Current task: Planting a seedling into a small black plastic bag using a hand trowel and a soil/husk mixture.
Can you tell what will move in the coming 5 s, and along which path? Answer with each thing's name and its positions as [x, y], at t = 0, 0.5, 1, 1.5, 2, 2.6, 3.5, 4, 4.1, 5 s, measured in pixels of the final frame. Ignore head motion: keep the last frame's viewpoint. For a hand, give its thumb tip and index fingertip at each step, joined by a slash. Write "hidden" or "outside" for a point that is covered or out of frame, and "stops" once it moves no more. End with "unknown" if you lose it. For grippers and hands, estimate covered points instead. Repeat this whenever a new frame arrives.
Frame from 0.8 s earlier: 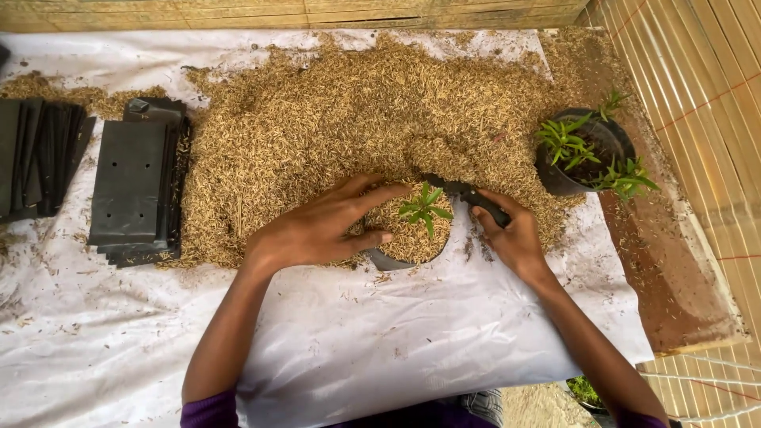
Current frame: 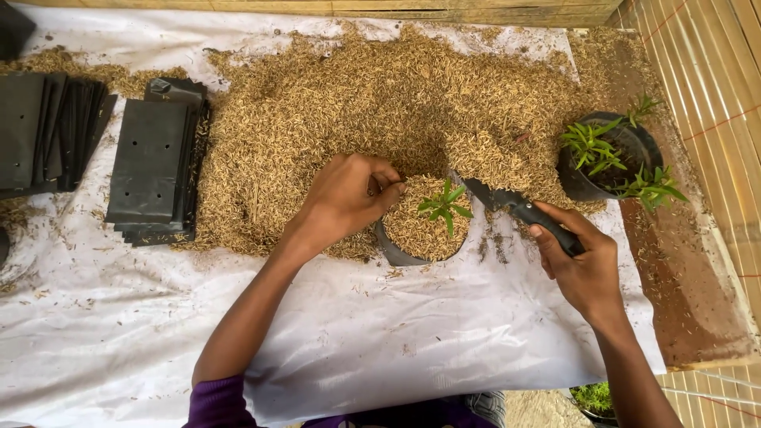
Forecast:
black hand trowel: [509, 197] [508, 199] [502, 197] [496, 202] [497, 202] [501, 202] [498, 200] [497, 205] [496, 206] [491, 207]
left hand: [395, 194]/[399, 189] [394, 195]/[398, 193] [385, 192]/[395, 197] [392, 200]/[395, 202] [377, 195]/[400, 171] [384, 190]/[401, 167] [383, 191]/[399, 172] [378, 192]/[397, 174] [377, 192]/[397, 180] [378, 193]/[394, 189]

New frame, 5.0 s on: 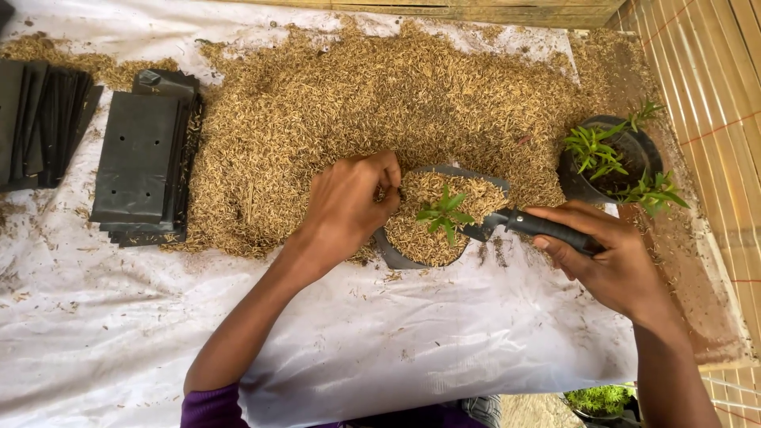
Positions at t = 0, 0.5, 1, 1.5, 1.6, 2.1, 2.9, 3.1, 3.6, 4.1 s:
black hand trowel: [497, 214] [513, 205] [540, 224] [559, 212] [562, 213] [553, 250] [505, 238] [496, 226] stops
black plastic bag with husks and a seedling: [423, 228] [423, 228] [423, 228] [423, 228] [423, 228] [423, 228] [423, 228] [423, 228] [432, 208] outside
left hand: [380, 196]/[396, 192] [413, 205]/[398, 155] [415, 206]/[406, 172] [414, 193]/[413, 158] [418, 191]/[415, 161] [445, 185]/[423, 165] [290, 241]/[283, 218] [350, 273]/[347, 230] [379, 249]/[371, 203] outside
right hand: [543, 249]/[534, 209] [560, 241]/[553, 204] [579, 260]/[576, 226] [586, 246]/[583, 223] [595, 241]/[589, 221] [578, 282]/[574, 258] [527, 264]/[530, 237] [457, 273]/[468, 217] [459, 268]/[466, 194] outside

